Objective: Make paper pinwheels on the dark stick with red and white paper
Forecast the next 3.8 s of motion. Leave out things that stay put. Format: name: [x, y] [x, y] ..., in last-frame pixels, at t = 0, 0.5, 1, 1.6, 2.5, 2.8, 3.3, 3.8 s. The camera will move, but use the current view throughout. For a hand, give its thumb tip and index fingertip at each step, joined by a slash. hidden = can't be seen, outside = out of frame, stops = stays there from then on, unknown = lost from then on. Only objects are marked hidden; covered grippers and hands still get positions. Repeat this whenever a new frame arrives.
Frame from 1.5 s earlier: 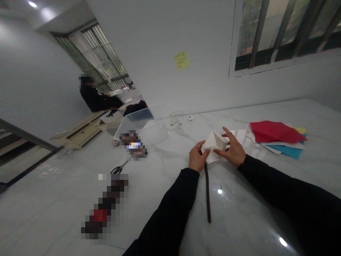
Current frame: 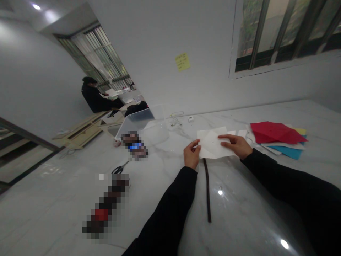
white square paper: [215, 144] [215, 141] [245, 116] [256, 127] [262, 128] stops
right hand: [221, 143]/[219, 138] [223, 141]/[223, 135] [253, 120]/[248, 112] [254, 135]/[253, 134] [216, 173]/[214, 175] [225, 182]/[222, 179] [229, 174]/[225, 178] [226, 157]/[222, 159]

